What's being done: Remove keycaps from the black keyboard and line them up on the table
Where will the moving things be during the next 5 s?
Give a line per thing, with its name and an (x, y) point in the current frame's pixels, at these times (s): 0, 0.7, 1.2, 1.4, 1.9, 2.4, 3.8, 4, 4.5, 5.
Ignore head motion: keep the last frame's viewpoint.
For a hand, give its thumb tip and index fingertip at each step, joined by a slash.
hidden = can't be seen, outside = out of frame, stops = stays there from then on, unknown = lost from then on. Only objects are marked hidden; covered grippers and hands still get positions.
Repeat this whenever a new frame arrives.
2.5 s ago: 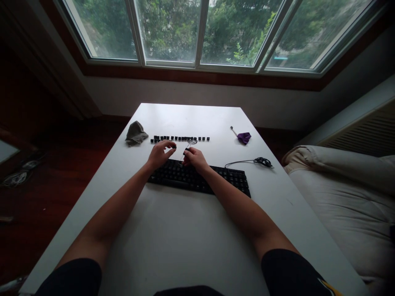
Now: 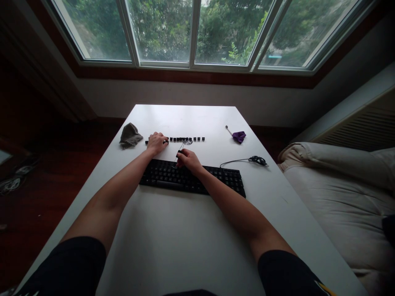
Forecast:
wire keycap puller with black handle: (180, 152) (180, 152) (180, 151) (180, 151) (180, 152) (176, 154) (177, 162) (180, 158) (185, 154) (186, 154)
left hand: (168, 143)/(169, 142) (164, 143)/(166, 142) (164, 143)/(167, 140) (166, 143)/(168, 142) (166, 142)/(169, 142) (170, 151)/(173, 149) (174, 171)/(175, 168) (174, 169)/(176, 167) (178, 166)/(181, 160) (179, 166)/(184, 163)
right hand: (177, 154)/(179, 156) (178, 154)/(179, 155) (180, 155)/(179, 154) (180, 155)/(179, 155) (180, 155)/(179, 155) (177, 158)/(176, 158) (177, 166)/(177, 166) (179, 163)/(179, 164) (183, 157)/(185, 158) (184, 156)/(186, 158)

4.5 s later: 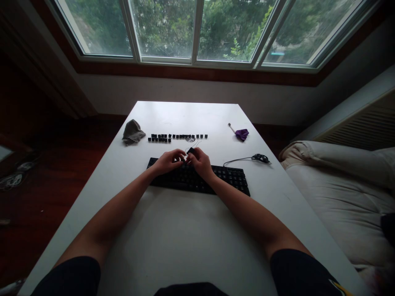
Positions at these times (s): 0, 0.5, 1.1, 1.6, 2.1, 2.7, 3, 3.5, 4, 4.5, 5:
wire keycap puller with black handle: (191, 151) (192, 150) (195, 150) (194, 151) (194, 151) (194, 151) (193, 151) (185, 154) (183, 157) stops
black keycap: (186, 160) (187, 159) (191, 157) (175, 138) (176, 139) (175, 139) (174, 139) stops
left hand: (183, 163)/(186, 157) (184, 163)/(189, 160) (190, 161)/(193, 160) (175, 140)/(177, 138) (176, 141)/(177, 140) (176, 141)/(177, 139) (177, 148)/(179, 147) (180, 164)/(183, 163) (178, 164)/(181, 163) (178, 164)/(183, 162) (183, 167)/(184, 166)
right hand: (189, 154)/(190, 155) (189, 153)/(191, 155) (192, 151)/(194, 153) (192, 151)/(194, 153) (191, 152)/(194, 153) (192, 153)/(194, 153) (191, 152)/(192, 154) (185, 158)/(186, 158) (185, 162)/(185, 162) (185, 164)/(184, 163) (187, 161)/(187, 162)

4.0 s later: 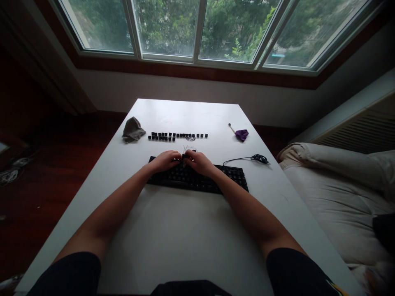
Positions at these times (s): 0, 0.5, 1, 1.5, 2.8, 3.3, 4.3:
wire keycap puller with black handle: (184, 156) (185, 158) (187, 156) (193, 151) stops
black keycap: hidden hidden (186, 162) (188, 160) (179, 139) (179, 137) hidden
left hand: (179, 163)/(181, 162) (179, 163)/(184, 161) (183, 166)/(184, 165) (186, 163)/(189, 159) (179, 142)/(181, 139) (179, 140)/(181, 138) (183, 144)/(183, 144)
right hand: (186, 160)/(186, 160) (186, 162)/(185, 162) (188, 160)/(188, 161) (192, 154)/(193, 156) stops

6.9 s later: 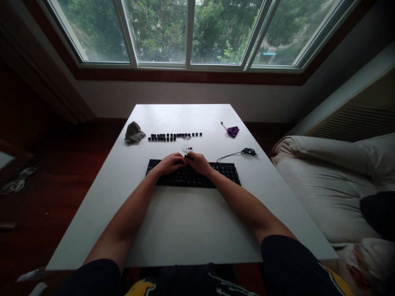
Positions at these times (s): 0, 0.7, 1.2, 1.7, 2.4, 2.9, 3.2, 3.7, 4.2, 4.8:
wire keycap puller with black handle: (186, 156) (190, 154) (195, 150) (194, 149) (192, 146) (196, 147) stops
black keycap: hidden (188, 159) (189, 158) (188, 156) (186, 153) (188, 152) stops
left hand: (184, 166)/(186, 165) (187, 163)/(187, 162) (188, 161)/(189, 156) (186, 160)/(190, 153) (187, 155)/(189, 147) (188, 155)/(190, 152) (189, 157)/(192, 154) stops
right hand: (186, 160)/(189, 162) (189, 157)/(190, 157) (192, 152)/(194, 154) (191, 151)/(192, 152) (190, 151)/(192, 149) (194, 151)/(194, 150) stops

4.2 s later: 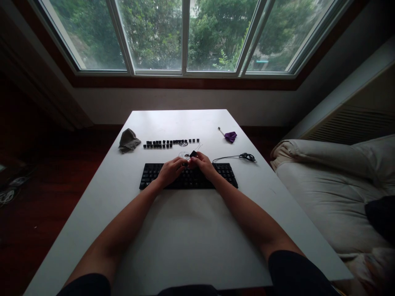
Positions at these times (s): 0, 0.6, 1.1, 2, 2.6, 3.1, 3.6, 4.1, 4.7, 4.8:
wire keycap puller with black handle: (193, 154) (191, 155) (191, 155) (193, 155) (192, 157) (192, 157) (192, 157) (193, 154) (186, 157) (186, 160)
black keycap: (186, 162) (185, 161) (186, 161) (180, 158) (175, 144) stops
left hand: (185, 167)/(189, 163) (183, 168)/(189, 164) (185, 168)/(190, 164) (180, 160)/(182, 156) (176, 146)/(177, 145) (176, 147)/(177, 144) (177, 145)/(177, 143) (180, 164)/(182, 163) (180, 171)/(183, 169) (181, 170)/(183, 169)

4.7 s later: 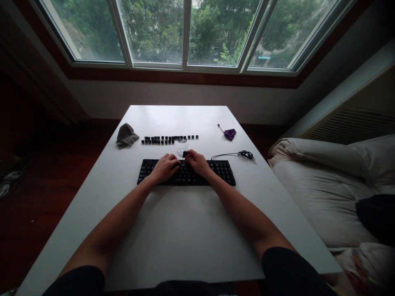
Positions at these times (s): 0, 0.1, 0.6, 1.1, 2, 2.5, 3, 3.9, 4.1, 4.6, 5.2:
black keycap: hidden hidden hidden (185, 163) (185, 163) (185, 163) (185, 161) (174, 144) (176, 139) stops
left hand: (179, 167)/(181, 165) (179, 167)/(181, 165) (181, 167)/(182, 163) (184, 165)/(183, 163) (182, 167)/(185, 157) (182, 167)/(187, 162) (183, 167)/(189, 162) (175, 146)/(176, 144) (178, 142)/(179, 140) stops

